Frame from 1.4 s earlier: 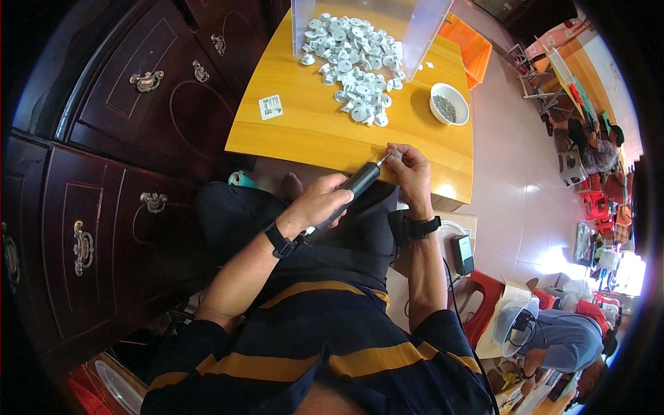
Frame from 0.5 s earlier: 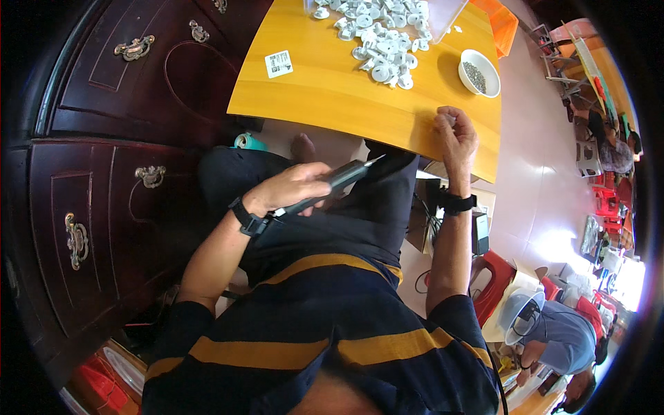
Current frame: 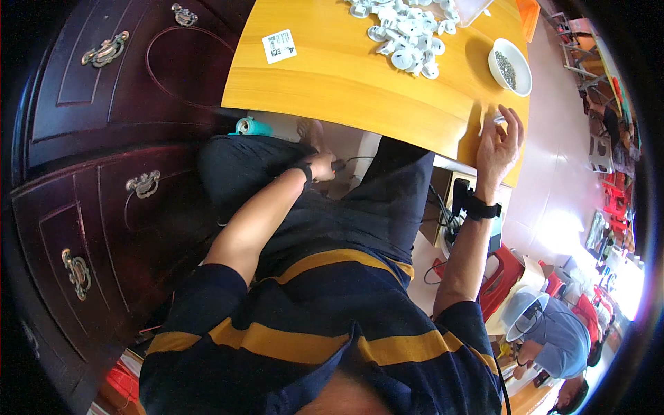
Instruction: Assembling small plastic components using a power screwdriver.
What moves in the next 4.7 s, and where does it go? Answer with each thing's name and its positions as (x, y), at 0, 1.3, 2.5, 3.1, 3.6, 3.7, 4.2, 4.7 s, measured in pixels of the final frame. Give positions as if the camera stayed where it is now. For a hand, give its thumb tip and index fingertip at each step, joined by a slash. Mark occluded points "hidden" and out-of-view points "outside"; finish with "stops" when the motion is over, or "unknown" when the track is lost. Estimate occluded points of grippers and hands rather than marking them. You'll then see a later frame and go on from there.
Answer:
black power screwdriver: (334, 166) hidden (307, 200) (293, 197) (309, 199) (306, 198) (321, 206) (321, 211)
left hand: (333, 176)/(329, 165) (341, 171)/(345, 158) (277, 226)/(297, 187) (268, 222)/(278, 184) (280, 233)/(293, 179) (288, 235)/(302, 187) (315, 226)/(320, 207) (317, 230)/(319, 208)
right hand: (490, 118)/(499, 107) (499, 137)/(504, 133) (394, 184)/(372, 173) (365, 189)/(361, 186) (382, 182)/(380, 181) (391, 180)/(390, 178) (390, 163)/(387, 156) (385, 165)/(381, 163)

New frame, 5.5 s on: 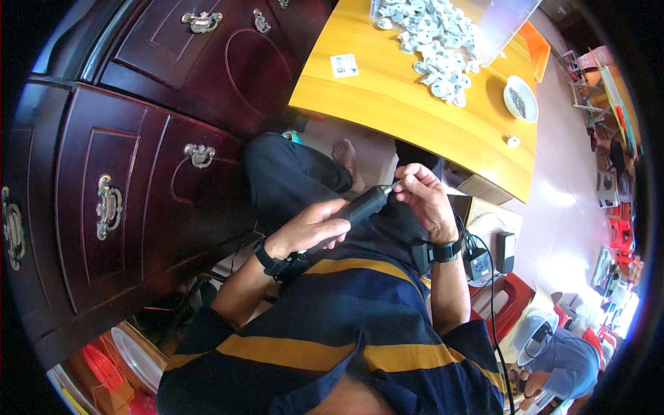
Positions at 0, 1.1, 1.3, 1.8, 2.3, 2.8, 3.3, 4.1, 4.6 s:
black power screwdriver: (355, 212) (351, 202) (350, 201) (359, 196) (380, 171) (385, 167) stops
small white round plastic part: hidden (451, 97) (449, 94) (452, 122) (441, 125) (437, 127) stops
left hand: (349, 223)/(354, 220) (345, 218)/(345, 216) (341, 219)/(346, 213) (354, 210)/(356, 206) (380, 186)/(378, 186) (387, 178)/(384, 179) (387, 179)/(386, 180) (385, 176)/(385, 182) (385, 173)/(385, 181)
right hand: (409, 176)/(406, 172) (447, 107)/(457, 95) (445, 98)/(453, 93) (450, 119)/(451, 117) (436, 127)/(439, 115) (432, 128)/(434, 121) (430, 129)/(434, 122) stops

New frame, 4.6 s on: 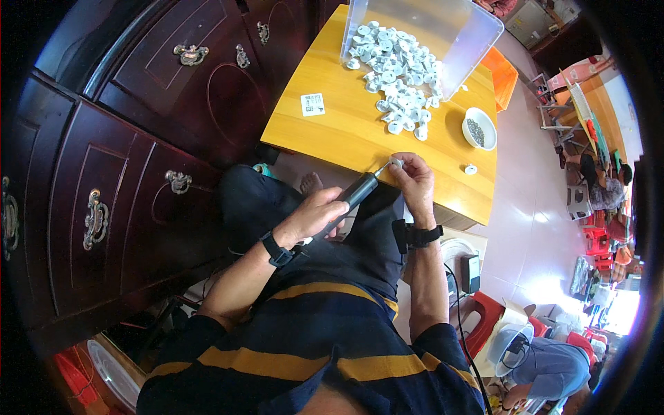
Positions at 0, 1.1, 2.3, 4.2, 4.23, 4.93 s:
black power screwdriver: (351, 198) (350, 197) (347, 212) hidden hidden hidden
small white round plastic part: (396, 163) (395, 162) (420, 157) (462, 170) stops
left hand: (346, 204)/(347, 211) (348, 201)/(350, 205) (348, 206)/(360, 213) unknown
right hand: (391, 167)/(394, 158) (392, 166)/(393, 157) (416, 155)/(416, 153) (335, 351)/(326, 350) (333, 352)/(324, 349) (328, 349)/(319, 347)

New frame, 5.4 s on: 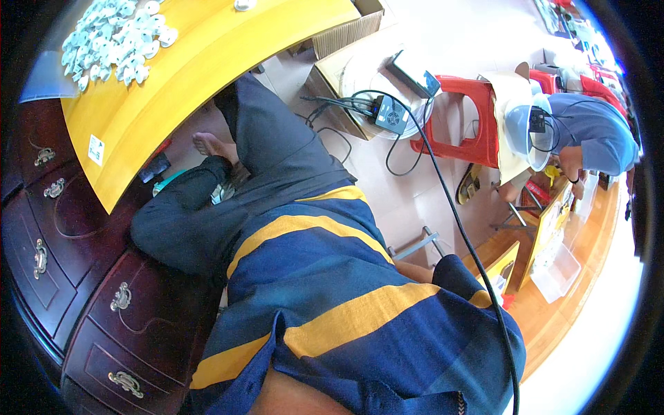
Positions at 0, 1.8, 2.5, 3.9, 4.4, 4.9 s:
black power screwdriver: hidden (363, 166) (364, 166) (376, 186) (368, 175) (354, 173)
right hand: (354, 237)/(347, 240) (357, 160)/(357, 166) (359, 161)/(358, 168) (382, 188)/(374, 183) (385, 182)/(364, 171) (374, 184)/(351, 166)

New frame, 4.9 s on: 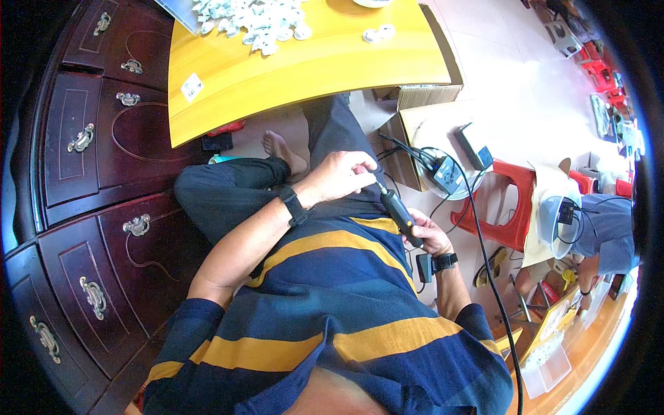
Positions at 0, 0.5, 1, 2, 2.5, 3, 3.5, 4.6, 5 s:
black power screwdriver: (400, 216) (401, 225) (425, 263) (439, 256) (439, 253) (434, 248) (420, 244) (390, 213) (390, 212)
left hand: (372, 178)/(374, 170) (345, 160)/(346, 165) (231, 179)/(234, 182) (198, 191)/(200, 192) (198, 191)/(200, 192) (201, 191)/(203, 192) (236, 180)/(240, 184) (354, 162)/(356, 177) (354, 174)/(354, 180)
right hand: (415, 230)/(400, 210) (417, 234)/(399, 225) (426, 261)/(421, 262) (434, 254)/(432, 255) (435, 251)/(432, 252) (429, 251)/(427, 250) (430, 256)/(423, 247) (419, 233)/(405, 212) (419, 232)/(408, 211)

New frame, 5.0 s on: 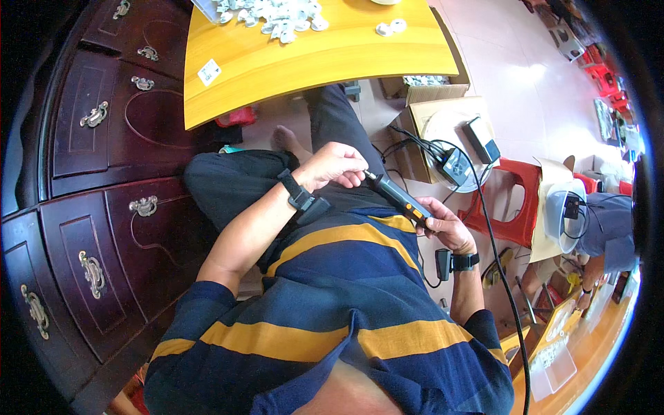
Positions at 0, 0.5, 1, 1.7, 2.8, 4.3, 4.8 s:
black power screwdriver: (399, 200) (426, 234) (429, 214) (424, 201) (414, 225) (407, 207) (401, 198)
left hand: (365, 162)/(365, 168) (335, 158)/(338, 162) (296, 154)/(303, 159) (269, 156)/(275, 161) (278, 155)/(286, 158) (376, 164)/(376, 169) (364, 17)/(371, 26)
right hand: (429, 220)/(417, 201) (444, 243)/(430, 235) (428, 215)/(426, 215) (420, 203)/(421, 203) (420, 243)/(420, 230) (433, 229)/(420, 206) (426, 222)/(413, 202)

